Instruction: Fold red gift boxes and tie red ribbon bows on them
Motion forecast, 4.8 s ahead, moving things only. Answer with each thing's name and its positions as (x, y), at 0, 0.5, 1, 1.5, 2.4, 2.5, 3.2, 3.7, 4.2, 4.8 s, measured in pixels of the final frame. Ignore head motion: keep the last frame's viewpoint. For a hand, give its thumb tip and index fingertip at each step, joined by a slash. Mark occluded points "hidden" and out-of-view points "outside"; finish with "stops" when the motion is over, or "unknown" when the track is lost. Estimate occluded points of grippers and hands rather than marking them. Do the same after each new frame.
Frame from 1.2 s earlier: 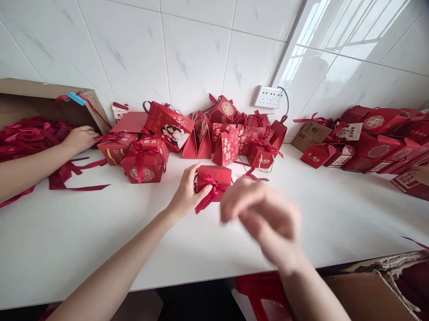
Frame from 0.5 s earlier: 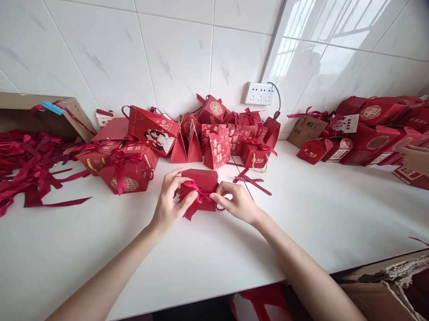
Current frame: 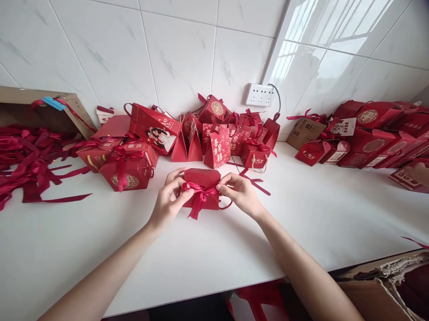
left hand: (193, 187)/(192, 192) (191, 182)/(189, 185) (191, 182)/(186, 194) (194, 188)/(190, 180) (190, 186)/(191, 198) (189, 187)/(188, 197) (194, 170)/(191, 165) (209, 190)/(197, 173) (209, 191)/(203, 182) (200, 183)/(197, 178)
right hand: (217, 185)/(221, 188) (218, 182)/(221, 187) (220, 180)/(222, 186) (222, 178)/(224, 185) (223, 178)/(223, 184) (223, 178)/(223, 184) (224, 180)/(226, 176) (205, 211)/(199, 215) (209, 222)/(202, 229) (224, 202)/(211, 202)

